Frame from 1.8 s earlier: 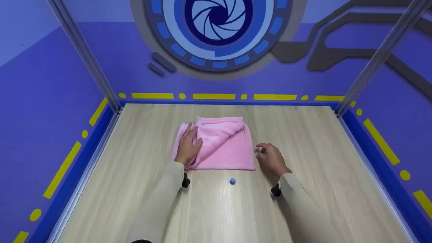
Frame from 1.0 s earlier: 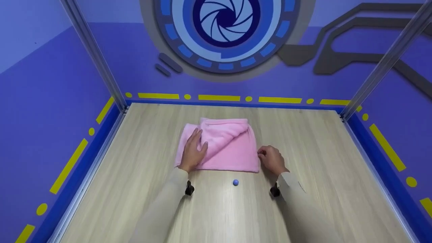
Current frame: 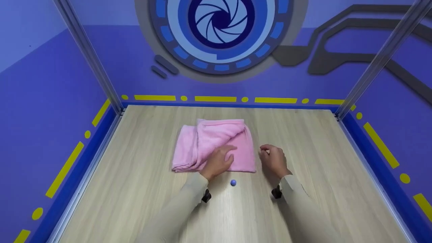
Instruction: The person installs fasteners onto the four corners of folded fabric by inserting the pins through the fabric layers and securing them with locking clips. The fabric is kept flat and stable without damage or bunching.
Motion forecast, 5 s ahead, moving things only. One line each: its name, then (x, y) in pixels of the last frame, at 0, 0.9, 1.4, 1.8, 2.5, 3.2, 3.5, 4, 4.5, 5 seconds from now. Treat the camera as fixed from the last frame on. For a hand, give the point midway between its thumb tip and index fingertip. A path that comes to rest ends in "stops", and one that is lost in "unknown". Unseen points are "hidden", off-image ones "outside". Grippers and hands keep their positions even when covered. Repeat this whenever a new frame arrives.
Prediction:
small fastener pin: (261, 153) (264, 154) (263, 154) (262, 151) (252, 149) (242, 148) (242, 149) hidden hidden hidden
left hand: (237, 154) (253, 177) (253, 174) (248, 162) (240, 154) (239, 152) (240, 153) (241, 154) stops
right hand: (263, 152) (265, 152) (265, 152) (263, 151) (253, 150) (246, 146) (244, 147) (243, 148) stops

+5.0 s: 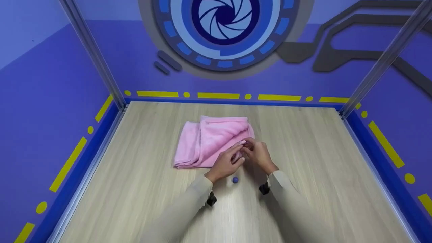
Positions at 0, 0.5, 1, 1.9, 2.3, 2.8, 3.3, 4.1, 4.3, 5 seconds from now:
blue round fastener cap: (235, 180) (235, 180) (235, 179) (238, 164) (233, 149) (236, 149) (237, 150) stops
left hand: (246, 154) (243, 166) (241, 181) (242, 167) (237, 152) (240, 151) stops

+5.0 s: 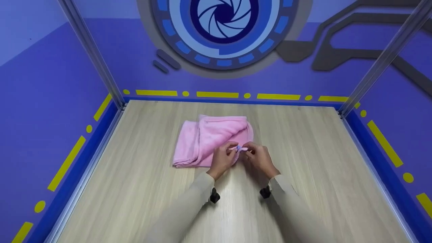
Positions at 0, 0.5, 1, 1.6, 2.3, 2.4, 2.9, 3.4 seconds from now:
blue round fastener cap: (239, 148) (244, 157) (247, 160) stops
left hand: (240, 149) (232, 148) (231, 150) (220, 141) (203, 122) (203, 122) (206, 124) (208, 126)
right hand: (245, 153) (251, 159) (254, 163) (261, 152) (264, 145) (265, 145) (269, 145) (272, 147)

